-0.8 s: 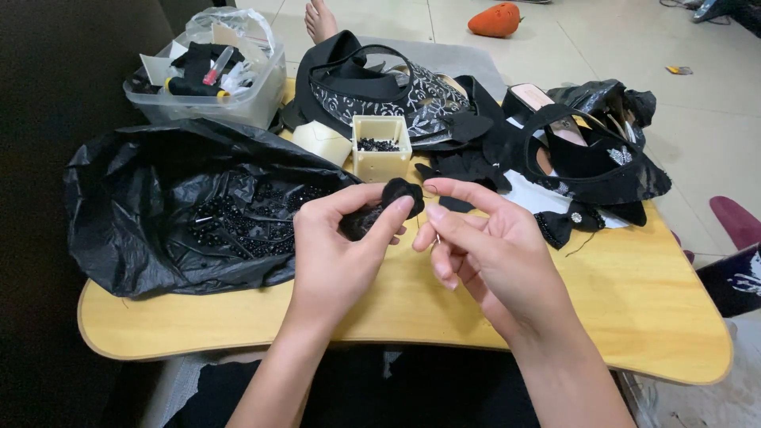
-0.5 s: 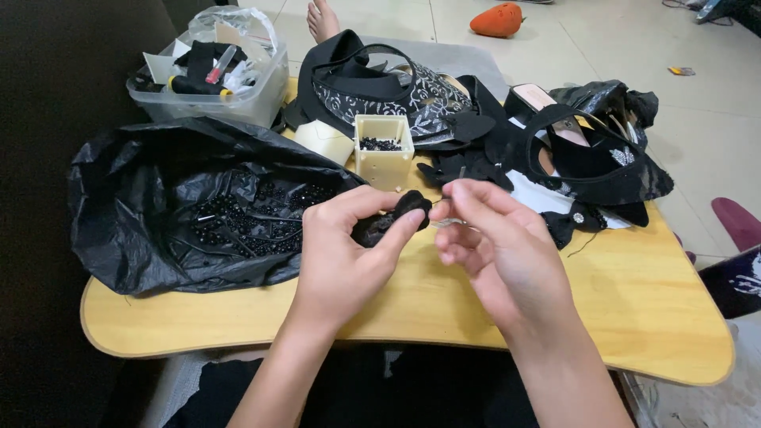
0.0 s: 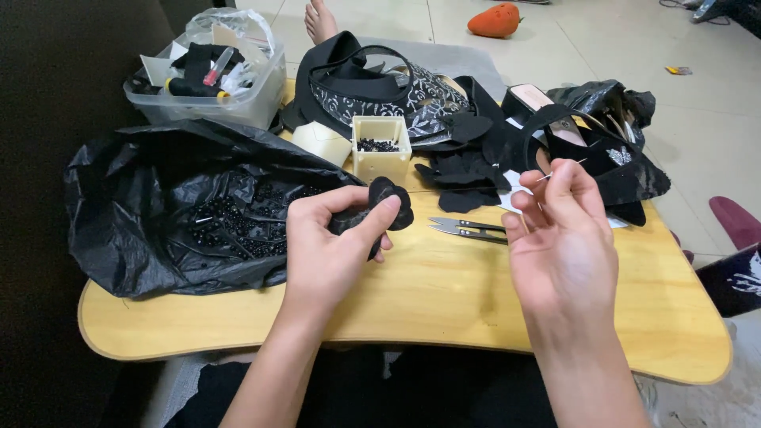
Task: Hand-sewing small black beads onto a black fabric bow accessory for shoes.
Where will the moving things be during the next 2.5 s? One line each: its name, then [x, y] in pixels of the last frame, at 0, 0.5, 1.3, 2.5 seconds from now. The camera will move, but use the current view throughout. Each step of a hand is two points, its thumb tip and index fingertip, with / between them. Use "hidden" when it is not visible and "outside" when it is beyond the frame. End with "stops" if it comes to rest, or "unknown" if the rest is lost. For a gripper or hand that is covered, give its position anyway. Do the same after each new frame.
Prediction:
black fabric bow: [378, 209] [382, 211] [403, 264] [410, 257]
black thread snips: [472, 229] [472, 229] [472, 229] [434, 223]
left hand: [393, 208]/[394, 206] [396, 206]/[399, 209] [415, 243]/[404, 247] [381, 205]/[388, 209]
right hand: [568, 169]/[558, 163] [560, 173]/[555, 165] [526, 161]/[519, 155] [418, 221]/[434, 235]

